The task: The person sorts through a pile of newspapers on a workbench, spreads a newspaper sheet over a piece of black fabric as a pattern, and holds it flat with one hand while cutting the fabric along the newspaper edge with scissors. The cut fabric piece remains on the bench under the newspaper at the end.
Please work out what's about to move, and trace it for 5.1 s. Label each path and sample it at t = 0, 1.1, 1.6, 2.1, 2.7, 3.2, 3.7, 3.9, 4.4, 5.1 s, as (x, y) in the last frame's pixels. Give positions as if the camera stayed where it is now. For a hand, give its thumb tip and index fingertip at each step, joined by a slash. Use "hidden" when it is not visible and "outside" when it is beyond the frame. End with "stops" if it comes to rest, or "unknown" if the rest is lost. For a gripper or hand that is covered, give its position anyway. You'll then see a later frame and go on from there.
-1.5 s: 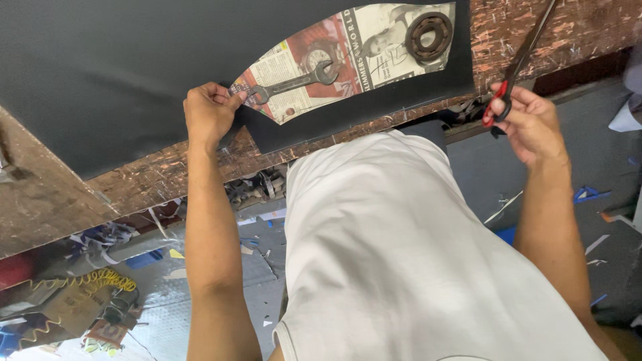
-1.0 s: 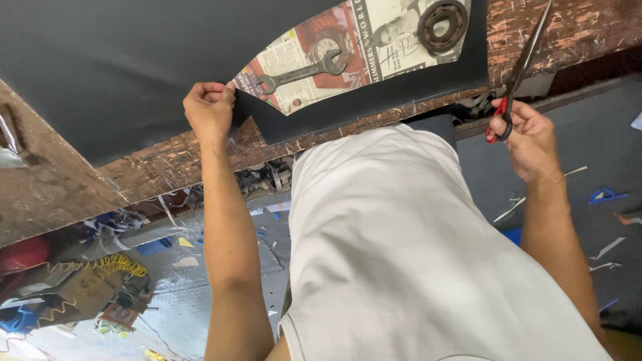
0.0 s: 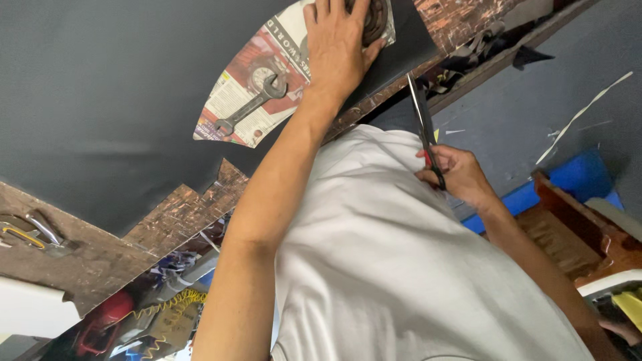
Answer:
scissors with red and black handles: (424, 130) (415, 117) (414, 115) (415, 115) (415, 107) (415, 96) (415, 84) (415, 84) (416, 71) (418, 63)
right hand: (418, 174)/(418, 158) (394, 159)/(405, 142) (392, 159)/(406, 144) (393, 158)/(407, 146) (394, 149)/(407, 137) (394, 139)/(408, 129) (394, 129)/(407, 118) (395, 128)/(408, 117) (397, 118)/(410, 107) (399, 108)/(413, 95)

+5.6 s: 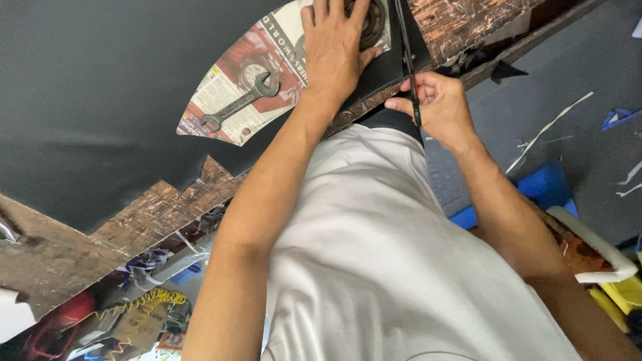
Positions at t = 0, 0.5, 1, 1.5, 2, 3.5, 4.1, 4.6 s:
scissors with red and black handles: (409, 60) (411, 45) (426, 34) (480, 42) (469, 36) (459, 46) (445, 48) (432, 54)
left hand: (375, 53)/outside (376, 54)/outside (385, 47)/outside (394, 99)/(399, 92) (398, 73)/(400, 67) (397, 75)/(402, 73) (400, 73)/(401, 68) (404, 75)/(404, 70)
right hand: (389, 104)/(402, 93) (390, 91)/(405, 79) (420, 87)/(425, 76) (527, 70)/(509, 59) (535, 49)/(508, 41) (520, 59)/(497, 43) (508, 61)/(490, 43) (486, 71)/(470, 51)

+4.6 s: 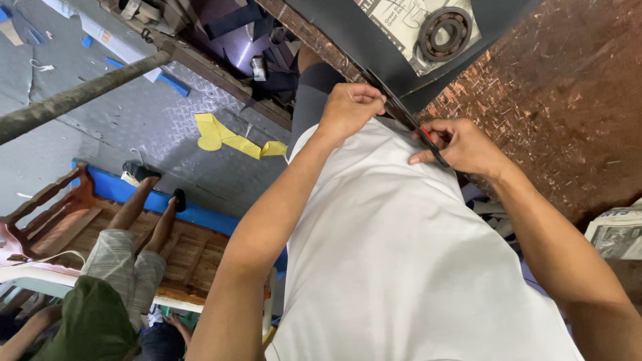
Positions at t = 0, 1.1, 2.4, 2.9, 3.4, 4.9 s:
scissors with red and black handles: (409, 117) (389, 91) (349, 41) (335, 25) (322, 8) (238, 21)
thin black fabric strip: (375, 86) (371, 83) (348, 58) (346, 54) (346, 57) hidden
left hand: (381, 102)/(383, 101) (383, 110)/(383, 107) (379, 116)/(378, 114) (381, 116)/(379, 115) (381, 120)/(378, 118) outside
right hand: (413, 163)/(418, 144) (388, 135)/(394, 116) (351, 84)/(361, 68) (332, 65)/(344, 51) (323, 51)/(333, 33) (187, 57)/(209, 55)

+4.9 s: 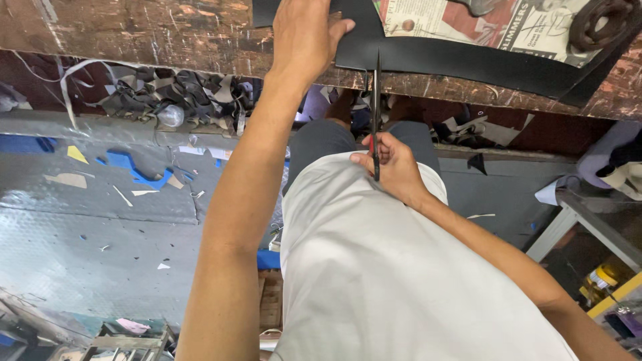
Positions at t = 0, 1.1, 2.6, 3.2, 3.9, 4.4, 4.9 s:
scissors with red and black handles: (377, 112) (384, 104) (393, 60) (386, 42) (379, 25) (372, 16) (621, 27)
left hand: (347, 23)/outside (343, 38)/outside (343, 38)/outside (343, 40)/outside (343, 41)/outside (345, 42)/outside (482, 56)/(475, 16)
right hand: (353, 159)/(362, 148) (364, 149)/(378, 141) (388, 116)/(400, 103) (381, 97)/(396, 81) (374, 82)/(390, 69) (367, 72)/(382, 61) (592, 100)/(597, 79)

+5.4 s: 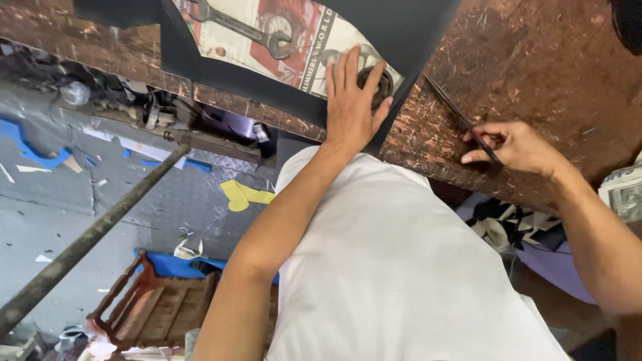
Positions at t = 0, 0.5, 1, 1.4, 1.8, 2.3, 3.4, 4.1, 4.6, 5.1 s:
scissors with red and black handles: (464, 120) (461, 109) (461, 109) (458, 109) (453, 105) (443, 102) (415, 88) (403, 67) (400, 52) (400, 39)
left hand: (388, 100)/(381, 62) (396, 88)/(376, 70) (396, 89)/(374, 65) (397, 90)/(374, 65) (399, 93)/(375, 64) (400, 94)/(371, 60) (402, 96)/(373, 60) (401, 96)/(376, 62) (403, 98)/(377, 63) (407, 96)/(379, 63)
right hand: (466, 159)/(466, 142) (473, 147)/(469, 125) (472, 146)/(469, 127) (468, 146)/(466, 127) (462, 143)/(461, 125) (448, 142)/(450, 126) (414, 131)/(421, 116) (408, 112)/(414, 96) (409, 98)/(414, 81) (412, 83)/(416, 66)

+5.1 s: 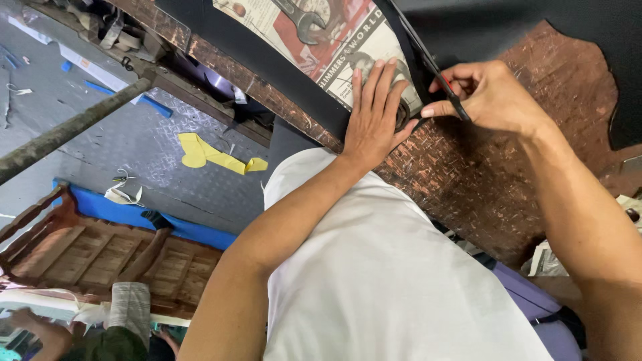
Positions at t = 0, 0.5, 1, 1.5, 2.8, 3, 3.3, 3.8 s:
scissors with red and black handles: (431, 63) (425, 44) (422, 47) (424, 48) (404, 19) (395, 8) outside outside
left hand: (416, 121)/(403, 80) (414, 130)/(402, 80) (410, 143)/(402, 90) (316, 10)/outside (316, 10)/outside stops
right hand: (429, 113)/(436, 95) (431, 100)/(436, 80) (429, 99)/(433, 78) (430, 99)/(433, 80) (412, 69)/(416, 50) (405, 63)/(409, 42) (400, 51)/(405, 31) (383, 32)/(386, 7)

